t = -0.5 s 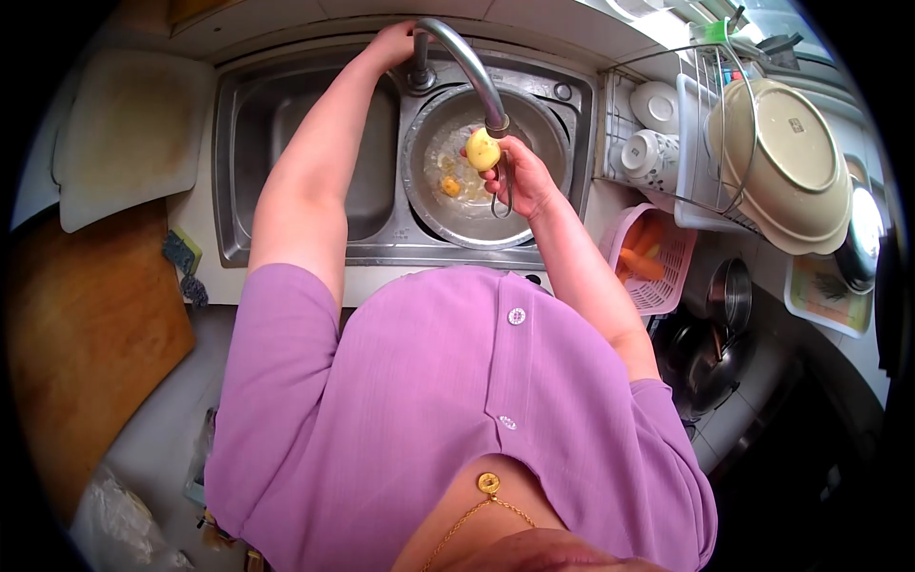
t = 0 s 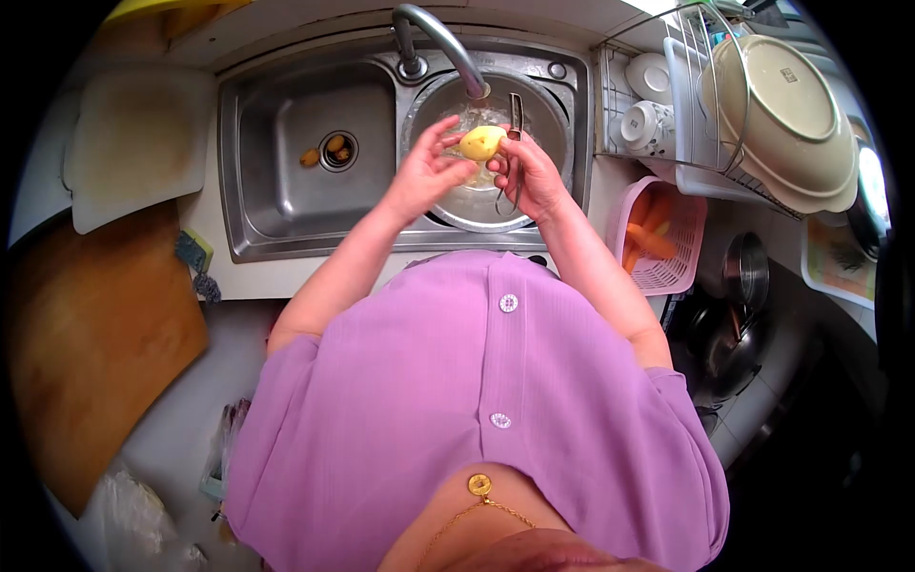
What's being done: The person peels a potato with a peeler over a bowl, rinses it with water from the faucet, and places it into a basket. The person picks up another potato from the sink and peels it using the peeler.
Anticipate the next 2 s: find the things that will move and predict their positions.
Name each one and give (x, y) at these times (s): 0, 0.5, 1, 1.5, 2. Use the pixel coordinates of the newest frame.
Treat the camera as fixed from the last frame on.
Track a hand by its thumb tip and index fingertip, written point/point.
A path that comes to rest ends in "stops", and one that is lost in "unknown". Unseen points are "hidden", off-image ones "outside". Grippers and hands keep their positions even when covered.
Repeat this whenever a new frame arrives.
peeled yellow potato: (482, 143) (471, 180) (479, 204) stops
metal peeler: (513, 146) (509, 185) (509, 203) (532, 185) (523, 190)
left hand: (468, 157)/(459, 122) (464, 186)/(470, 155) (490, 222)/(488, 186) (493, 233)/(488, 185) (494, 234)/(488, 180)
right hand: (506, 140)/(496, 131) (502, 200)/(496, 188) (522, 220)/(515, 184) (526, 200)/(529, 171) (502, 216)/(501, 208)

